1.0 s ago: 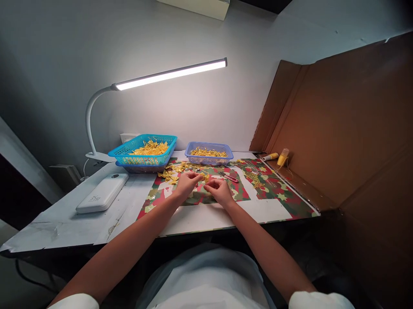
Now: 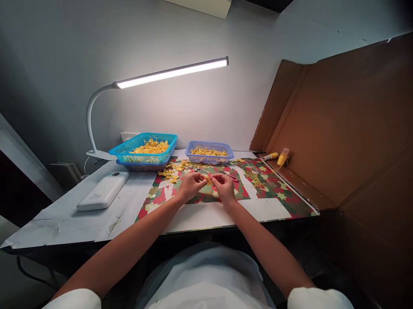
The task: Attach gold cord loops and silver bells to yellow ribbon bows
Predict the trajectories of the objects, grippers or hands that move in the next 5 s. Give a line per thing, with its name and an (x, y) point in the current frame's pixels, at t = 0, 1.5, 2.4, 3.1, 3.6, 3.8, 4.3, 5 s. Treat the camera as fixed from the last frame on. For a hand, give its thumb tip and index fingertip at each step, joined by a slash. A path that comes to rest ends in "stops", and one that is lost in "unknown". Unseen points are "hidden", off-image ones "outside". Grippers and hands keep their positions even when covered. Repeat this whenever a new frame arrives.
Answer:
small yellow ribbon bow with gold cord: (208, 179) (205, 184) (204, 182) (207, 181) (207, 182) (209, 181) (206, 186) (205, 188)
left hand: (208, 179)/(205, 183) (203, 185)/(202, 188) (206, 173)/(205, 180) (211, 188)/(212, 179) (211, 186)/(213, 182) stops
right hand: (210, 176)/(210, 178) (220, 171)/(221, 173) (210, 177)/(213, 178) (208, 180)/(210, 181) (209, 181)/(209, 184) (211, 178)/(210, 177) (207, 184)/(210, 186) (219, 178)/(219, 178)

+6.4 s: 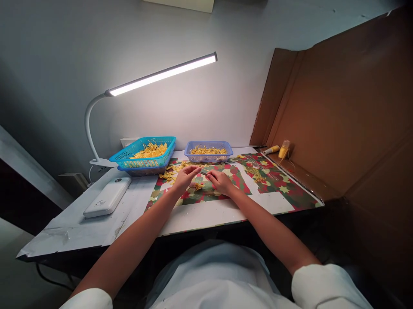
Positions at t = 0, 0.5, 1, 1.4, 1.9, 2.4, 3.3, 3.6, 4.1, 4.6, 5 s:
left hand: (203, 169)/(200, 171) (201, 169)/(200, 171) (204, 171)/(202, 172) (203, 170)/(199, 172) (203, 170)/(201, 173) (204, 171)/(199, 174) (198, 164)/(194, 173) (197, 164)/(194, 173) (193, 161)/(193, 172) (192, 164)/(192, 165) (202, 176)/(200, 175)
right hand: (208, 175)/(207, 180) (211, 175)/(210, 179) (200, 173)/(200, 175) (224, 172)/(222, 179) (201, 174)/(202, 176) (200, 172)/(199, 175) (321, 180)/(318, 180) (321, 179)/(325, 177) (193, 190)/(197, 188) (191, 183)/(192, 185) (198, 173)/(198, 174)

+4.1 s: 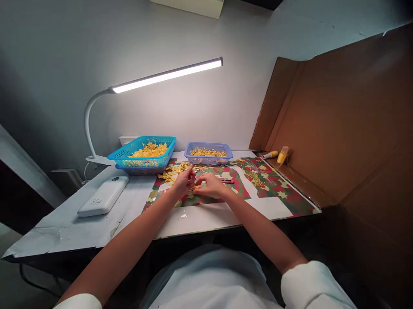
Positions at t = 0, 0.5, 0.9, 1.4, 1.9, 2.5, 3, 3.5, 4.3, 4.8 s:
small yellow ribbon bow with gold cord: (195, 189) (192, 183) (198, 180) (200, 180) (200, 178) (202, 179) (203, 179) (203, 178) (202, 183) (201, 184)
left hand: (194, 162)/(193, 174) (192, 166)/(192, 166) (201, 178)/(200, 177) (205, 182)/(198, 183) (201, 176)/(200, 175) (202, 177)/(203, 175) (204, 178)/(205, 176) (202, 179)/(201, 181) (203, 184)/(200, 188) (204, 183)/(200, 187)
right hand: (192, 192)/(196, 189) (190, 185)/(191, 186) (198, 175)/(198, 176) (200, 174)/(200, 175) (202, 174)/(203, 177) (203, 174)/(205, 178) (204, 177)/(205, 181) (204, 176)/(205, 177) (202, 180)/(203, 184) (202, 182)/(201, 182)

